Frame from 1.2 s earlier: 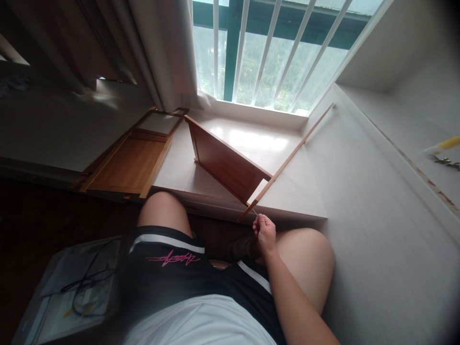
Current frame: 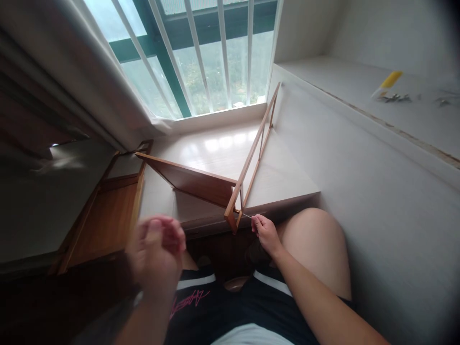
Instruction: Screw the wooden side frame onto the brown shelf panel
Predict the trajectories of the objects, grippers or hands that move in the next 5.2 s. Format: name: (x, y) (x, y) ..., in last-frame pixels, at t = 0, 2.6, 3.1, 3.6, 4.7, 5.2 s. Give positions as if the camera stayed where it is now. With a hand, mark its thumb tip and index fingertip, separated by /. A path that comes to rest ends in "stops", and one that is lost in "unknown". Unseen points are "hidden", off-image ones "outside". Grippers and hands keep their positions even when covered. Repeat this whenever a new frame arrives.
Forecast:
metal hex key: (247, 216) (249, 269) (251, 257) (248, 252) (252, 216) (252, 219)
plastic stool: (235, 284) hidden hidden (248, 312) stops
right hand: (254, 217)/(254, 230) (248, 261)/(257, 265) (251, 249)/(251, 253) (253, 248)/(260, 258) (256, 214)/(255, 219) (260, 220)/(262, 230)

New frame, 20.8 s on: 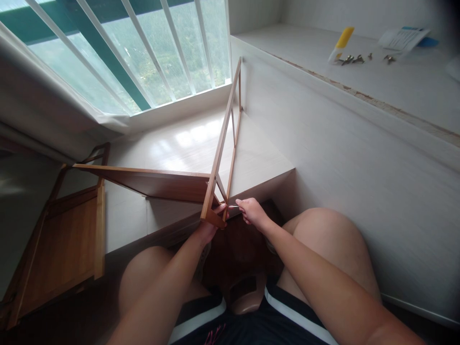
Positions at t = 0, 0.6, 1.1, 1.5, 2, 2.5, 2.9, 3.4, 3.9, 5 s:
right hand: (236, 199)/(245, 211) (237, 200)/(241, 214) (236, 202)/(241, 215) (237, 204)/(238, 213) (237, 203)/(239, 216) (236, 205)/(238, 214) (236, 206)/(235, 217) stops

